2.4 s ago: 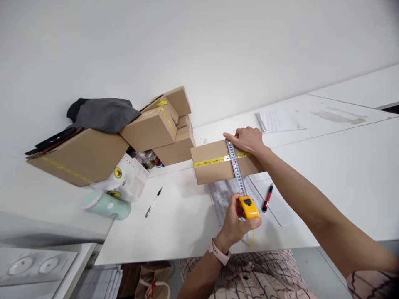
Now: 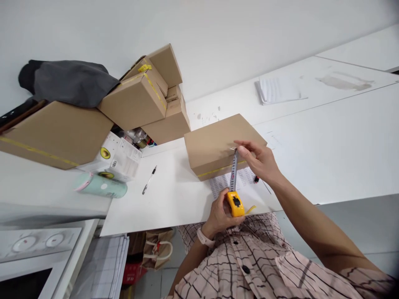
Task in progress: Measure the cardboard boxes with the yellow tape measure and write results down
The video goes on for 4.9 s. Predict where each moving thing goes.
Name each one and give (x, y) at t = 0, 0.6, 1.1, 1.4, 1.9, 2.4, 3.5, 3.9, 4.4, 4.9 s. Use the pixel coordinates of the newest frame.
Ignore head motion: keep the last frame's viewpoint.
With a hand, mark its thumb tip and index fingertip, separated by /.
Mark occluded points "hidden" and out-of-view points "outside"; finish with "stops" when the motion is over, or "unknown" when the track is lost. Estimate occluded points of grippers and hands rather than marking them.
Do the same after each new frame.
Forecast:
yellow tape measure: (235, 203) (237, 203) (209, 150) (212, 143) stops
red and black pen: (256, 179) (256, 179) (267, 161) (280, 176) (280, 187) (262, 181) (265, 201) (255, 209) (254, 207) (251, 208)
left hand: (245, 220)/(231, 190) (247, 221)/(226, 184) (217, 159)/(202, 135) (216, 152)/(212, 136) (262, 218)/(259, 200) (259, 214)/(257, 198) (231, 191)/(224, 187) (234, 195)/(228, 191) (233, 194)/(224, 181) (236, 194)/(225, 183)
right hand: (239, 148)/(233, 145) (250, 174)/(249, 174) (263, 171)/(261, 166) (282, 176)/(274, 172) (279, 184)/(274, 186) (251, 178)/(250, 181) (249, 197)/(252, 194) (244, 202)/(244, 201) (241, 200)/(244, 198) (251, 204)/(241, 202)

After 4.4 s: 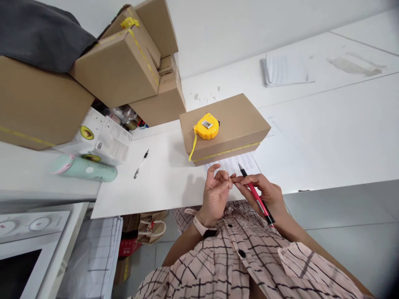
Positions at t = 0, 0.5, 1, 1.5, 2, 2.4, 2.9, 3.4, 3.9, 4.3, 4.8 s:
red and black pen: (256, 194) (251, 196) (253, 199) (269, 182) (263, 174) stops
left hand: (231, 180)/(221, 166) (233, 180)/(222, 169) (231, 178)/(220, 169) (226, 179)/(218, 166) (250, 200)/(246, 182) stops
right hand: (238, 186)/(241, 184) (247, 190)/(237, 188) (245, 190)/(243, 193) (247, 177)/(256, 175) (251, 163)/(245, 165) (241, 166)/(250, 172) (245, 168)/(252, 173) stops

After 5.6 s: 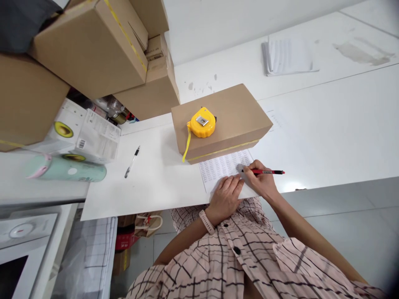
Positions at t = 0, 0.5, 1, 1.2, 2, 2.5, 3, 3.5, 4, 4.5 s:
yellow tape measure: (203, 123) (203, 123) (203, 123) (203, 123) (203, 123) (203, 123) (203, 123) (203, 121) (225, 161) (169, 137)
red and black pen: (263, 172) (261, 171) (262, 171) (262, 171) (264, 171) (277, 177) (262, 189) stops
left hand: (246, 199)/(242, 180) (245, 198)/(242, 180) (245, 198)/(242, 180) (246, 198)/(242, 180) (246, 198)/(242, 180) (245, 199)/(242, 181) (247, 187)/(243, 161) (217, 127)/(193, 99) (229, 160)/(221, 135) (162, 130)/(157, 117)
right hand: (244, 167)/(250, 174) (244, 168)/(250, 174) (244, 167)/(251, 174) (243, 167)/(251, 174) (244, 166)/(252, 174) (263, 167)/(260, 155) (266, 163)/(258, 155) (266, 161)/(260, 156) (264, 150)/(243, 147) (268, 93)/(270, 92)

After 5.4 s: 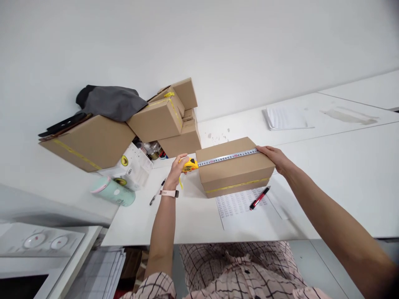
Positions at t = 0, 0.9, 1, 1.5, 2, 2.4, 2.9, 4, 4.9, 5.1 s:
yellow tape measure: (190, 165) (192, 170) (198, 180) (254, 193) (261, 193) (211, 209) (198, 169) (254, 202) (250, 192) (244, 212)
cardboard box with yellow tape stripe: (234, 167) (234, 167) (234, 167) (234, 167) (234, 167) (234, 167) (239, 161) (230, 154) (229, 158) (229, 161)
left hand: (189, 157)/(188, 155) (191, 163)/(191, 160) (200, 177)/(200, 167) (258, 185)/(255, 185) (264, 180)/(261, 184) (221, 212)/(206, 193) (201, 166)/(198, 162) (267, 202)/(255, 192) (258, 194)/(246, 180) (256, 221)/(240, 196)
right hand: (254, 147)/(257, 153) (256, 143)/(262, 149) (257, 137)/(261, 143) (225, 139)/(227, 143) (224, 140)/(230, 146) (275, 136)/(266, 142) (253, 132)/(255, 138) (233, 131)/(240, 136) (235, 130)/(242, 138) (236, 134)/(243, 140)

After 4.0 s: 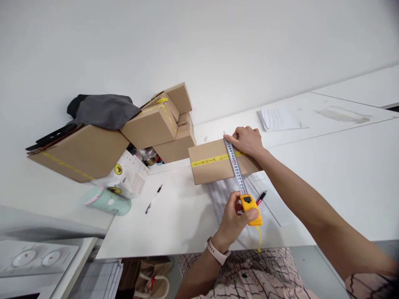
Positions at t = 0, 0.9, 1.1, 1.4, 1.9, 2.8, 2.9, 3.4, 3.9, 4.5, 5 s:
yellow tape measure: (250, 208) (245, 198) (241, 219) (240, 234) (240, 234) (240, 234) (239, 234) (239, 233) (244, 239) (236, 232) (198, 169)
cardboard box with yellow tape stripe: (223, 160) (223, 163) (223, 166) (228, 179) (225, 178) (221, 169) stops
red and black pen: (260, 198) (260, 198) (260, 198) (260, 198) (260, 198) (242, 196) (243, 199) (244, 198) (259, 200) (292, 205) (280, 208)
left hand: (259, 211)/(249, 199) (251, 202)/(240, 186) (251, 230)/(235, 203) (250, 250)/(236, 220) (249, 252)/(237, 221) (249, 252)/(236, 221) (248, 251)/(236, 221) (248, 250)/(236, 220) (253, 257)/(241, 222) (246, 247)/(219, 203) (209, 174)/(192, 158)
right hand: (225, 136)/(233, 141) (227, 135)/(235, 142) (228, 140)/(236, 145) (241, 166)/(247, 164) (243, 183)/(245, 177) (251, 196)/(245, 194) (252, 196)/(246, 194) (252, 196)/(250, 198) unknown

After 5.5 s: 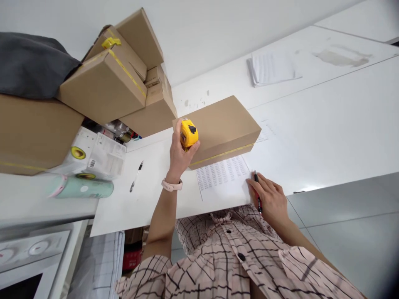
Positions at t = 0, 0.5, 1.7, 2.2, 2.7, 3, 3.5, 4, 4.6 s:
yellow tape measure: (189, 134) (202, 132) stops
red and black pen: (257, 193) (279, 197) (264, 182) stops
left hand: (200, 142)/(180, 119) (223, 185)/(223, 174) (247, 203)/(248, 189) stops
right hand: (255, 189)/(248, 181) (269, 184)/(260, 172) (243, 176)/(251, 183) stops

